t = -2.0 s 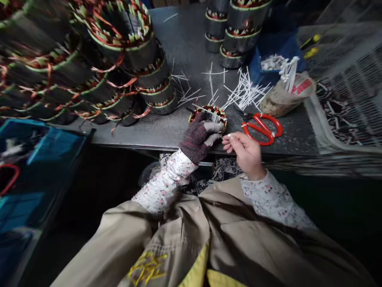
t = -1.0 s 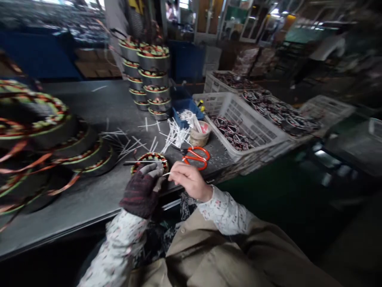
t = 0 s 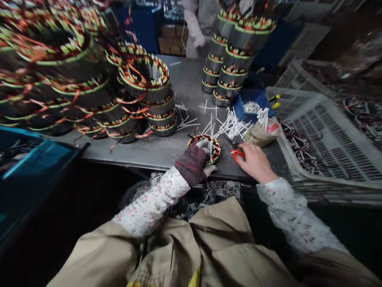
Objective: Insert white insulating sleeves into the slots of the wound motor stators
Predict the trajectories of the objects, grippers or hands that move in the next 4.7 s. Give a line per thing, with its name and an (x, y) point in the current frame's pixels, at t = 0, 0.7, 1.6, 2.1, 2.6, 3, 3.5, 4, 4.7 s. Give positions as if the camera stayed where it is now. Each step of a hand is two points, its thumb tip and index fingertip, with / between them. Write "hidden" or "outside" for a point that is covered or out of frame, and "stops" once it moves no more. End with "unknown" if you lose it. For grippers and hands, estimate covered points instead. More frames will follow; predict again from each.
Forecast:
wound motor stator: (204, 150) (204, 153) (204, 152) (203, 151) (204, 154) (204, 154) outside (122, 25) (129, 34)
red-handled scissors: (239, 153) (234, 158) (236, 172) (236, 170) (235, 160) (230, 154) (229, 154) (233, 154) (233, 154)
white insulating sleeve: (211, 143) (207, 150) (205, 147) (204, 149) hidden hidden hidden hidden hidden
left hand: (213, 167)/(209, 154) (207, 173)/(201, 161) (207, 171)/(203, 159) (208, 172)/(209, 147) (207, 175)/(211, 148) (210, 175)/(208, 158) outside (155, 23)/(136, 26) (214, 113)/(206, 103)
right hand: (238, 157)/(235, 152) (228, 158)/(227, 144) (231, 173)/(227, 162) (231, 169)/(225, 158) (230, 157)/(231, 146) (232, 157)/(232, 150) (232, 158)/(232, 151) stops

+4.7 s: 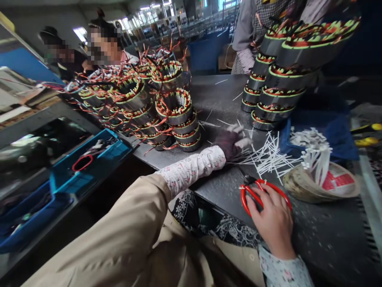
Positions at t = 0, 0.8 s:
left hand: (242, 137)/(237, 124) (266, 145)/(263, 135)

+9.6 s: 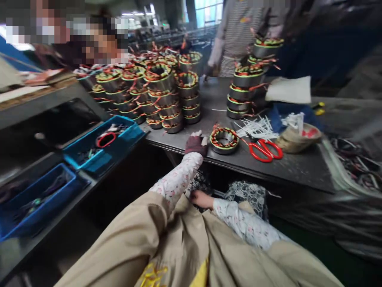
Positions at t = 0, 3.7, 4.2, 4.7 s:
left hand: (205, 139)/(200, 132) (209, 145)/(207, 136) (208, 142)/(207, 137) (236, 159)/(240, 148)

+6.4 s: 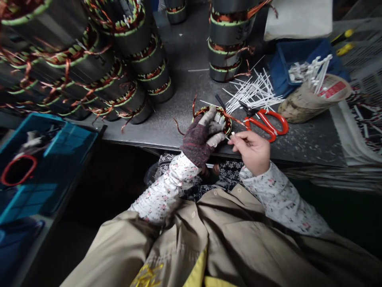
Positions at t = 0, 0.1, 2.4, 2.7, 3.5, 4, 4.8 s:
white insulating sleeve: (229, 139) (233, 134) (240, 118) (238, 119) (225, 95) hidden hidden
small bunch of white insulating sleeves: hidden hidden hidden hidden (324, 90) (231, 151) (225, 141)
right hand: (232, 137)/(230, 141) (234, 134)/(230, 139) (221, 144)/(222, 143) (221, 143)/(221, 142) (306, 111)/(301, 109) (237, 158)/(235, 166) (220, 139)/(226, 147)

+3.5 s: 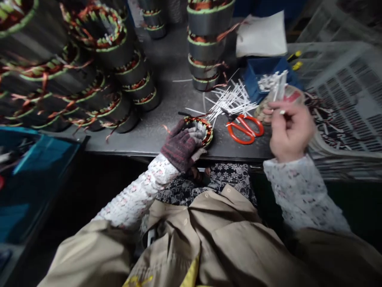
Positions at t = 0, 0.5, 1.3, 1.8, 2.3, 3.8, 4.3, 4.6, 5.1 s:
small bunch of white insulating sleeves: (279, 100) (215, 154) (208, 146) (206, 152) hidden (219, 157) (215, 154) (217, 159) (218, 158)
left hand: (205, 151)/(203, 145) (204, 150)/(200, 125) (204, 144)/(207, 140) (203, 148)/(201, 146) (208, 153)/(211, 140) (205, 152)/(203, 142) (203, 150)/(203, 128) stops
right hand: (270, 116)/(266, 115) (220, 160)/(219, 168) (204, 145)/(210, 151) (222, 151)/(223, 164) unknown

